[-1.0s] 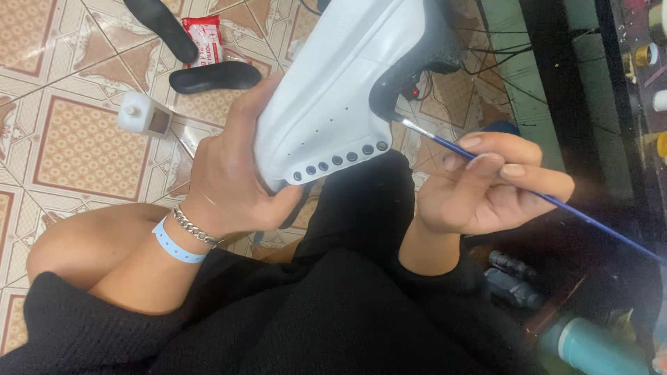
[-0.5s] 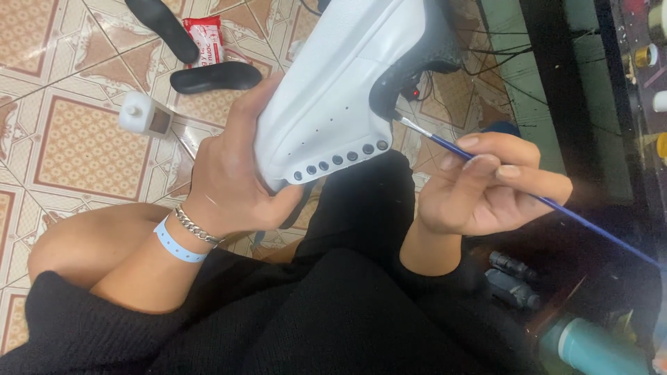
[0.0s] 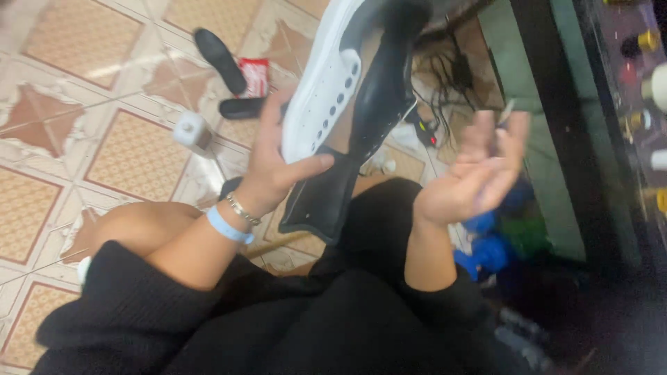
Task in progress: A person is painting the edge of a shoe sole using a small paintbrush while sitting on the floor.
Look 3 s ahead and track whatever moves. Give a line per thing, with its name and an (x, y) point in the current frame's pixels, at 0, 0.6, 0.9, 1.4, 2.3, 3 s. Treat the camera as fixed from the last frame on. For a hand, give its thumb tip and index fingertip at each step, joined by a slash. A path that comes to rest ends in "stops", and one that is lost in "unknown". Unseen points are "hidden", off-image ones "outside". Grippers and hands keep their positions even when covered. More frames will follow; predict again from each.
white and black sneaker: (349, 94) (317, 51) (334, 63) (302, 46) (369, 119) (358, 110)
small blue paintbrush: (496, 135) (335, 222) (370, 223) hidden hidden (609, 228)
left hand: (330, 156)/(302, 93) (326, 145)/(276, 40) (310, 143)/(268, 48) (347, 154)/(229, 60) (284, 111)/(371, 127) (284, 150)/(357, 111)
right hand: (499, 165)/(499, 131) (334, 134)/(336, 84) (356, 125)/(351, 76) (378, 127)/(360, 81) (453, 107)/(415, 65) (666, 257)/(596, 197)

